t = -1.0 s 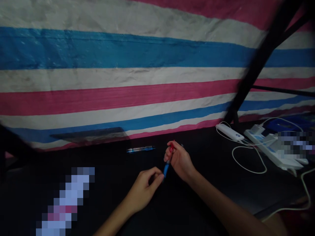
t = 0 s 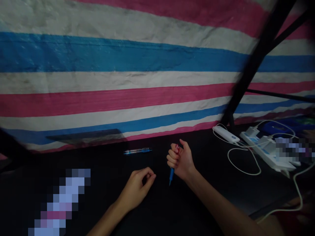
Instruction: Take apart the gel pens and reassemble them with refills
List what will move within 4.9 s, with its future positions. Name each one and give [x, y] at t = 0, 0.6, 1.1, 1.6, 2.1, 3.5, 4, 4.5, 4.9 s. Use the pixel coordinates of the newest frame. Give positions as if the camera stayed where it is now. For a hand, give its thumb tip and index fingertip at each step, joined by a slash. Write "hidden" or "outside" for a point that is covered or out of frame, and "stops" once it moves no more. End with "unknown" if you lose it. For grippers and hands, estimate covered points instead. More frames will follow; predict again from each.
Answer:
gel pen with red top and blue grip: [174, 164] [174, 163] [173, 164] [174, 164] [184, 149] [187, 159] stops
blue gel pen: [138, 151] [138, 151] [138, 151] [138, 151] [138, 151] [140, 154] [148, 150] [143, 149] [143, 149]
left hand: [156, 175]/[154, 181] [155, 175]/[155, 182] [155, 175]/[154, 182] [154, 175]/[154, 182] [137, 164]/[138, 152] [134, 160]/[136, 156] [141, 161]/[143, 156] [137, 159]/[139, 154] [137, 159]/[139, 155]
right hand: [179, 141]/[180, 153] [180, 140]/[180, 152] [176, 143]/[179, 152] [177, 143]/[180, 153] [182, 138]/[181, 136] [181, 146]/[181, 145] [161, 157]/[161, 155] [183, 151]/[180, 147] [182, 150]/[179, 148]

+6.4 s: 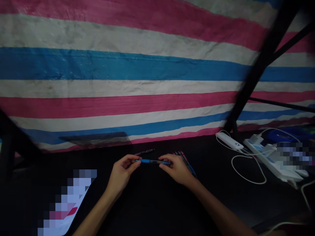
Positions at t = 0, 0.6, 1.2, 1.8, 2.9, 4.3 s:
left hand: [140, 162]/[139, 159] [139, 162]/[138, 158] [142, 171]/[144, 170] [144, 171]/[143, 176] [142, 164]/[142, 159] [140, 162]/[141, 158]
right hand: [161, 165]/[158, 160] [164, 159]/[162, 156] [159, 167]/[157, 172] [160, 167]/[156, 168] [165, 159]/[163, 154] [165, 155]/[163, 162]

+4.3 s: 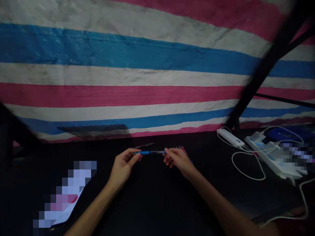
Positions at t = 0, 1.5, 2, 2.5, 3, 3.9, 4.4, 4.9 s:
blue gel pen: [153, 153] [147, 147] [150, 148] [157, 150] [159, 154] [158, 151] [160, 157] [154, 149]
left hand: [140, 155]/[141, 151] [137, 152]/[136, 148] [139, 153]/[138, 149] [144, 157]/[144, 152] [148, 161]/[147, 157] [146, 158]/[145, 155] [147, 162]/[148, 159] [143, 156]/[142, 152]
right hand: [166, 149]/[163, 156] [174, 144]/[174, 141] [174, 144]/[172, 141] [169, 149]/[167, 145] [165, 151]/[166, 155] [169, 149]/[168, 146] [171, 145]/[169, 155] [169, 149]/[168, 145]

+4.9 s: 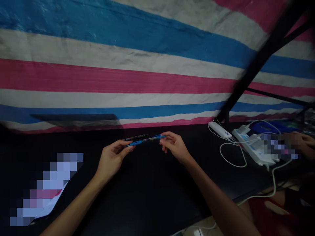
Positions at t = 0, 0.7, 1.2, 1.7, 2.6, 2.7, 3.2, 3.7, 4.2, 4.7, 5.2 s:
blue gel pen: [146, 140] [147, 143] [147, 143] [147, 146] [145, 145] [145, 145] [150, 148] [149, 146] [152, 144] [162, 145] [173, 151]
left hand: [134, 147]/[133, 144] [135, 149]/[134, 144] [135, 148]/[134, 143] [136, 149]/[135, 145] [133, 148]/[133, 146] [133, 147]/[133, 146] [138, 154]/[139, 161] [135, 152]/[138, 152] [140, 153]/[141, 156] [148, 161]/[151, 161] [146, 159]/[149, 160]
right hand: [161, 140]/[161, 137] [160, 140]/[161, 147] [159, 143]/[159, 145] [161, 139]/[161, 151] [159, 143]/[157, 146] [158, 143]/[157, 148] [156, 148]/[157, 148] [157, 144]/[160, 149] [159, 140]/[160, 146] [171, 133]/[166, 135] [179, 132]/[179, 140]

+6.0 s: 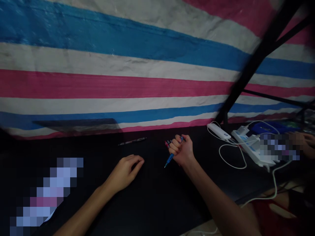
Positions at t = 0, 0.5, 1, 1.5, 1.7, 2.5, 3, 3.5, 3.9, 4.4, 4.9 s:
blue gel pen: [174, 151] [175, 150] [174, 152] [166, 147] [160, 153] [168, 151] [167, 149] [166, 146] stops
black gel pen: [132, 142] [132, 142] [132, 142] [132, 142] [132, 142] [132, 148] [136, 142] [137, 152] [141, 150] [141, 151] [138, 159]
left hand: [143, 162]/[147, 163] [143, 162]/[145, 164] [142, 162]/[145, 164] [134, 152]/[135, 143] [135, 152]/[135, 145] [130, 152]/[131, 152] [129, 147]/[131, 146] [147, 162]/[147, 161] [136, 153]/[136, 150] [133, 158]/[140, 150] [134, 156]/[130, 162]
right hand: [182, 134]/[182, 143] [184, 132]/[182, 143] [179, 134]/[181, 142] [161, 146]/[158, 140] [158, 152]/[156, 143] [165, 147]/[166, 141] [154, 150]/[155, 149] [148, 158]/[144, 157] [150, 154]/[150, 149] [151, 148]/[147, 156] [145, 158]/[144, 165]

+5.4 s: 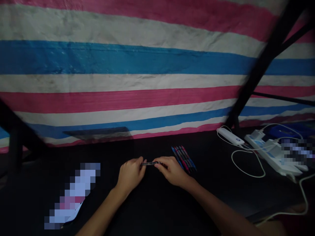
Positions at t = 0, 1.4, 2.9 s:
black gel pen: [150, 163] [155, 154] [154, 153]
left hand: [145, 163]/[142, 167] [143, 157]/[144, 154] [143, 157]/[144, 153]
right hand: [156, 165]/[152, 166] [165, 156]/[166, 154] [166, 152]/[165, 151]

